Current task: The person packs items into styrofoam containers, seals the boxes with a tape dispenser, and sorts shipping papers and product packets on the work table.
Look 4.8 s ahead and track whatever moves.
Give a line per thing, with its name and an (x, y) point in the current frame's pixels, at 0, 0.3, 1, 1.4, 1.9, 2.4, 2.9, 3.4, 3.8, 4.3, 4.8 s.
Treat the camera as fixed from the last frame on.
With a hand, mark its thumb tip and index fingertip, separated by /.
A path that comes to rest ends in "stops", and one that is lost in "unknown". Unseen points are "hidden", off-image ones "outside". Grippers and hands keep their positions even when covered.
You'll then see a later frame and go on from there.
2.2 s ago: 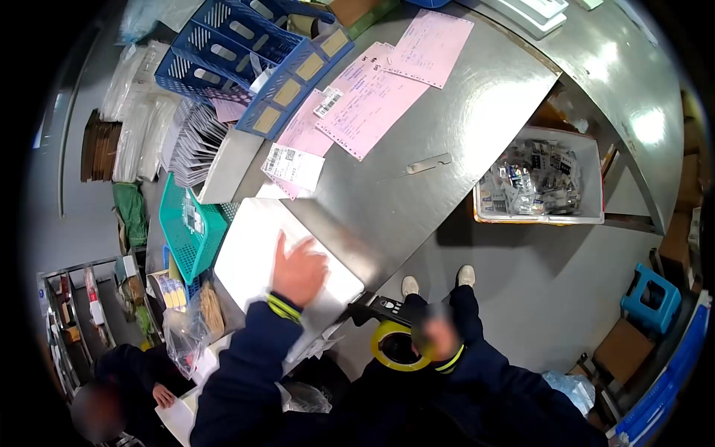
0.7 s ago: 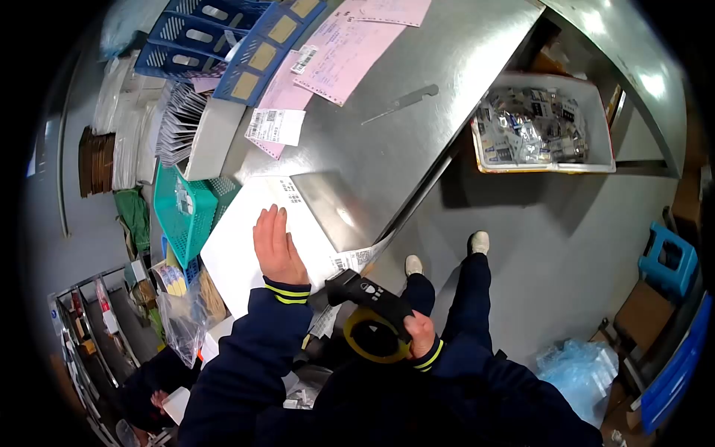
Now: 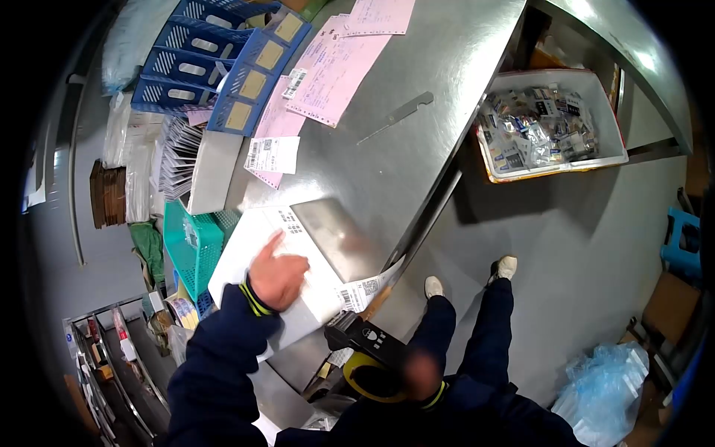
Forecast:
white styrofoam box: (274, 274) (291, 269) (286, 286) (279, 288) (281, 289) (293, 283) (304, 269) (290, 276) (294, 276) (308, 281) (311, 289)
tape dispenser with yellow roll: (371, 360) (361, 365) (284, 248) (381, 381) (381, 402) (371, 399) (364, 283) (407, 407) (352, 409) (332, 205) (318, 185)
left hand: (297, 275)/(306, 268) (214, 211)/(215, 207) (286, 303)/(262, 287) (283, 304)/(265, 283) (297, 314)/(290, 290) (220, 236)/(213, 228) (261, 324)/(237, 314) (316, 314)/(298, 287) (317, 315)/(296, 289) (345, 363)/(310, 319) (337, 360)/(308, 317)
right hand: (403, 367)/(386, 355) (396, 369)/(380, 356) (290, 207)/(285, 222) (424, 364)/(403, 359) (409, 399)/(398, 389) (403, 397)/(390, 384) (397, 245)/(381, 254) (443, 385)/(422, 383) (365, 404)/(380, 394) (343, 254)/(336, 222) (230, 201)/(244, 184)

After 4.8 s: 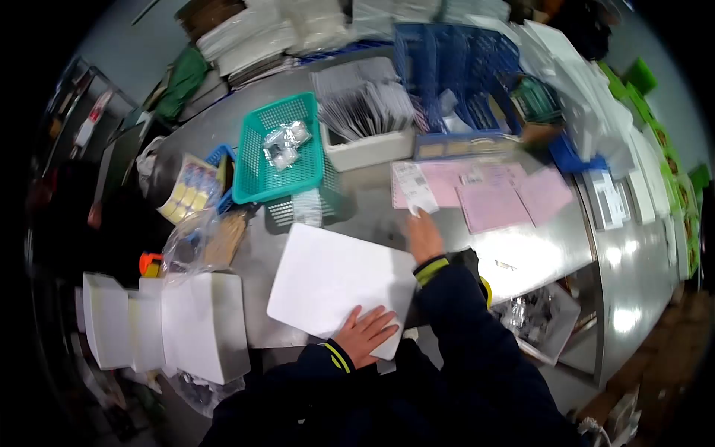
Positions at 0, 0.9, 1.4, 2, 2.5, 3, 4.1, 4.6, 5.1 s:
white styrofoam box: (341, 287) (327, 285) (189, 353) (195, 316) stops
tape dispenser with yellow roll: (473, 277) hidden hidden (377, 321) (464, 291) (476, 286) (555, 229) stops
left hand: (379, 360)/(395, 326) (291, 408)/(250, 397) (252, 422)/(229, 426) (189, 405)/(178, 403) (333, 350)/(333, 349) (453, 300)/(431, 286) (437, 249)/(433, 243) (468, 258)/(465, 253) (462, 216)/(442, 204)
right hand: (411, 217)/(417, 211) (397, 261)/(384, 251) (139, 328)/(149, 309) (228, 314)/(223, 301) (436, 323)/(442, 309) (482, 317)/(478, 297) (610, 238)/(613, 225) (521, 214)/(527, 208) (528, 197)/(530, 198)

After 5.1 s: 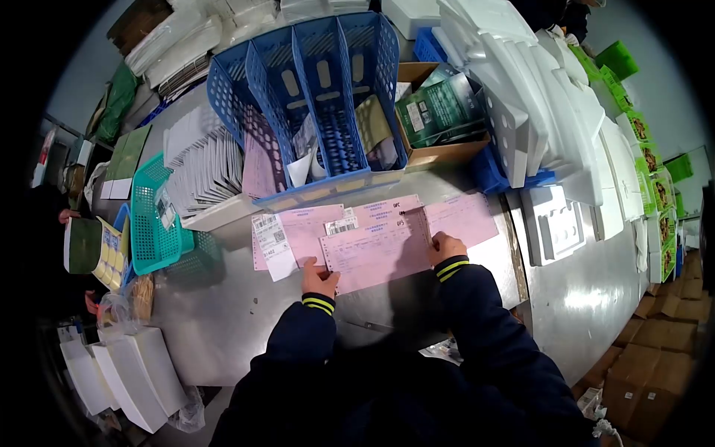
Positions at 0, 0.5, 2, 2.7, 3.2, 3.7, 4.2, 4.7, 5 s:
stack of green packets: (439, 111) (439, 111) (432, 91) (420, 77) (434, 94) (408, 75) (411, 92) (388, 80) (402, 70)
pink shipping form: (460, 221) (456, 220) (430, 219) stops
left hand: (337, 275)/(315, 260) (336, 261)/(319, 252) (353, 243)/(347, 226) (344, 245)/(342, 231) (344, 243)/(342, 232) (352, 241)/(352, 233) (348, 242)/(349, 234) (355, 245)/(357, 239) (361, 245)/(363, 238)
right hand: (430, 245)/(434, 245) (425, 244)/(427, 242) (450, 123)/(452, 121) (440, 95)/(439, 84) (449, 113)/(452, 108) (427, 78)/(415, 81) (411, 112)/(437, 96) (407, 108)/(397, 96) (402, 99)/(424, 82)

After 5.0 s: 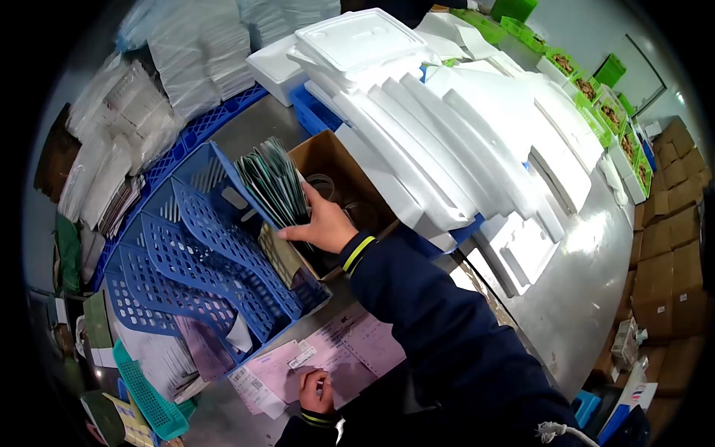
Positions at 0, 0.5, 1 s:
stack of green packets: (274, 187) (280, 181) (332, 151)
left hand: (326, 380)/(324, 374) (332, 379)/(331, 373) (340, 374)/(332, 375)
right hand: (286, 235)/(306, 186) (296, 230)/(315, 176) (336, 193)/(339, 181)

